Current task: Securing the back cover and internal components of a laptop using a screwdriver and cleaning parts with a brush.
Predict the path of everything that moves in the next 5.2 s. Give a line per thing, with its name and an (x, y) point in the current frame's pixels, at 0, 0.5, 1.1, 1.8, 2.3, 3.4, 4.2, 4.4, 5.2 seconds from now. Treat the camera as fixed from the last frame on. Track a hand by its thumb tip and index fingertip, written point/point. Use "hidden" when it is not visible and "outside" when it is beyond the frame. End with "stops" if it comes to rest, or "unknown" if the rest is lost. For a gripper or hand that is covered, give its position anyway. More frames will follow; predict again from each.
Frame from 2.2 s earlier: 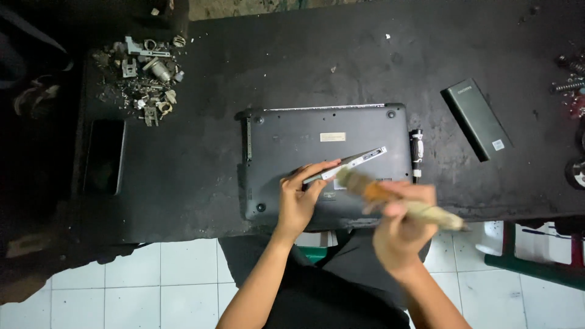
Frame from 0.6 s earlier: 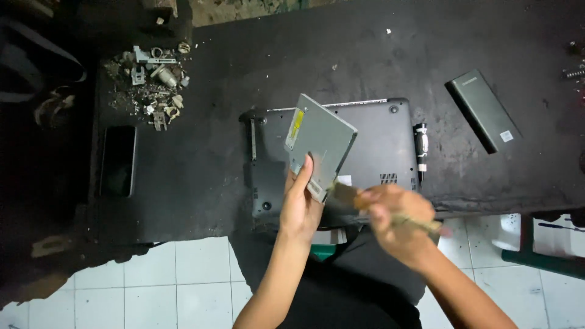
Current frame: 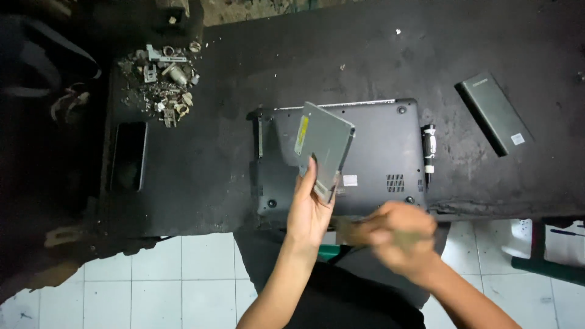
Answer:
silver laptop optical drive: (324, 148) (324, 156) (341, 161) (348, 166) (345, 165) stops
wooden-handled paintbrush: (382, 235) (474, 133) (453, 150) stops
black and silver screwdriver: (430, 155) (430, 155) (441, 145) (404, 146) (386, 131) (382, 133) (387, 136) stops
left hand: (309, 163)/(315, 156) (318, 172)/(301, 149) (339, 205)/(337, 159) (334, 170)/(337, 163) (337, 173)/(340, 163) (336, 172)/(339, 161) (337, 171)/(341, 161) (336, 172)/(339, 160) (338, 174)/(341, 165)
right hand: (372, 228)/(367, 228) (454, 139)/(477, 129) (440, 142)/(450, 154) (384, 157)/(396, 144) (365, 145)/(372, 135) (357, 145)/(367, 133) (362, 151)/(376, 136) (369, 151)/(381, 139) (363, 150)/(376, 137)

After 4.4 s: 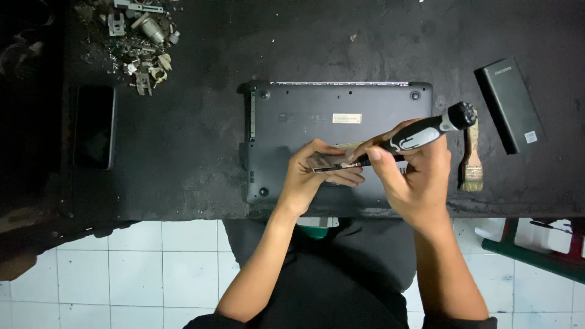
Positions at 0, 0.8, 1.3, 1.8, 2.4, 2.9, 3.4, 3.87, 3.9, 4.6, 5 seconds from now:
silver laptop optical drive: (347, 161) (347, 161) (348, 163) (355, 152) (363, 170) (382, 179) (383, 192) (380, 196) (380, 195) (364, 166) (360, 151)
wooden-handled paintbrush: (473, 154) (473, 154) (473, 154) (473, 154) (473, 154) (473, 154) (473, 154) (473, 154) (473, 154) (473, 154) (473, 136)
black and silver screwdriver: (415, 138) (416, 137) (413, 137) (470, 122) (460, 133) stops
left hand: (341, 166)/(345, 152) (343, 169)/(348, 159) (340, 165)/(344, 153) (326, 161)/(338, 152) (352, 178)/(357, 158) (366, 213)/(356, 166) (366, 199)/(365, 186) (373, 202)/(378, 190) (374, 200)/(377, 189) (352, 179)/(345, 175) (348, 164)/(344, 157)
right hand: (384, 149)/(400, 135) (379, 148)/(395, 132) (374, 146)/(391, 130) (450, 132)/(464, 143) (374, 179)/(373, 164) (421, 184)/(432, 172) (413, 186)/(412, 181) (399, 197)/(388, 189) (399, 195)/(389, 189) (482, 158)/(486, 145) (466, 145)/(481, 157)

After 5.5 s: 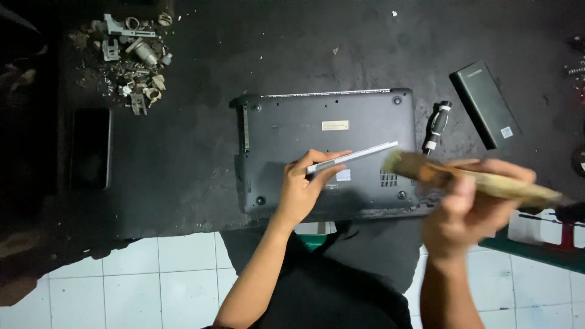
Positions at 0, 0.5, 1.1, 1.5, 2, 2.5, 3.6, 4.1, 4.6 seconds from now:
silver laptop optical drive: (352, 157) (356, 156) (354, 156) (324, 154) (307, 156) (303, 154) (322, 140) (324, 138) (317, 133)
wooden-handled paintbrush: (468, 178) (363, 203) (352, 214) (512, 176) (438, 188) (411, 205) (382, 240) (385, 219) (401, 209)
left hand: (340, 169)/(332, 170) (343, 170)/(342, 164) (338, 168)/(332, 167) (312, 161)/(297, 134) (296, 151)/(288, 127) (290, 150)/(290, 132) (300, 159)/(308, 151) (305, 155)/(312, 150) (302, 152)/(302, 138)
right hand: (456, 179)/(471, 178) (352, 197)/(352, 194) (332, 228)/(343, 218) (483, 173)/(490, 163) (425, 165)/(421, 156) (386, 195)/(385, 182) (362, 249)/(367, 216) (361, 230)/(369, 220) (375, 212)/(384, 202)

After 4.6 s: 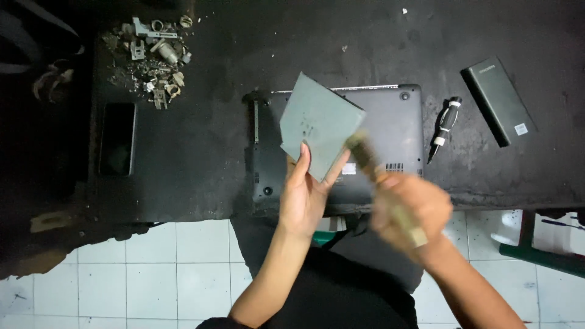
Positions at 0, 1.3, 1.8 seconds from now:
silver laptop optical drive: (321, 124) (329, 147) (306, 178)
wooden-handled paintbrush: (386, 187) (369, 202) (457, 181)
left hand: (305, 142)/(307, 130) (299, 169)/(303, 144) (306, 173)/(329, 166)
right hand: (376, 201)/(385, 192) (368, 204)/(376, 198) (458, 193)/(470, 181)

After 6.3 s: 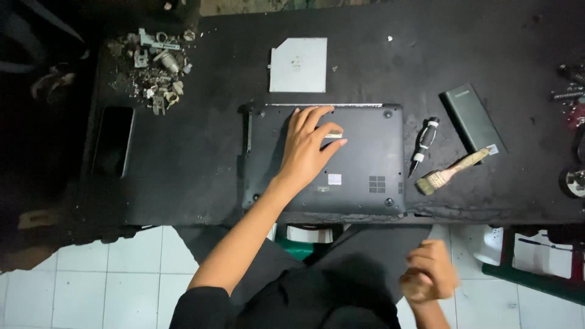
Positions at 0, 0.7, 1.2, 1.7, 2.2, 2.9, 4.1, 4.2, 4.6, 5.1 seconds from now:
black and silver screwdriver: (423, 145) (423, 145) (423, 145) (423, 145) (431, 129) (441, 92) (417, 93) (412, 91) (350, 92) (342, 96)
left hand: (343, 139)/(339, 134) (310, 114)/(317, 119) (338, 125)/(334, 102) (332, 118)/(333, 119) (323, 114)/(323, 112) (290, 137)/(268, 106) (289, 138)/(279, 109) (288, 137)/(285, 112) (295, 145)/(285, 115) (293, 145)/(284, 118)
right hand: (425, 279)/(409, 270) (398, 261)/(396, 273) (400, 266)/(403, 286) (443, 205)/(455, 202) (429, 135)/(449, 103) (426, 97)/(477, 83) (399, 99)/(441, 75) (396, 95)/(435, 71) (343, 99)/(367, 69) (329, 105)/(353, 77)

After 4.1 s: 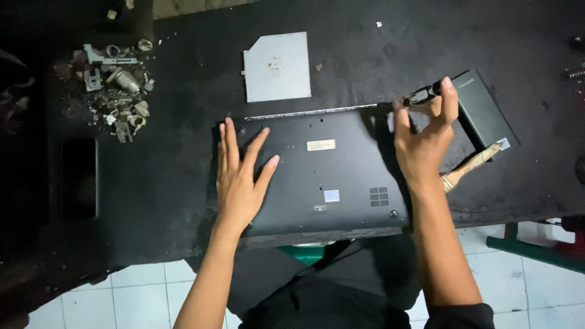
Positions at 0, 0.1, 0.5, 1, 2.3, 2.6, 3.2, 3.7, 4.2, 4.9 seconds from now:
black and silver screwdriver: (420, 97) (414, 100) (336, 104) (326, 108) (257, 110) (253, 118) (208, 107) (215, 108) (270, 81) (320, 196)
left hand: (276, 161)/(261, 129) (275, 161)/(269, 132) (284, 169)/(269, 136) (282, 169)/(268, 139) (280, 170)/(256, 149) (280, 171)/(255, 150) (278, 170)/(248, 136) (277, 169)/(250, 142) (279, 168)/(261, 143) (281, 168)/(266, 134)
right hand: (398, 104)/(450, 80) (396, 104)/(445, 80) (333, 111)/(360, 78) (318, 117)/(343, 87) (261, 123)/(264, 91) (255, 130)/(252, 104) (217, 122)/(208, 84) (221, 125)/(213, 89) (255, 100)/(272, 91) (316, 198)/(330, 193)

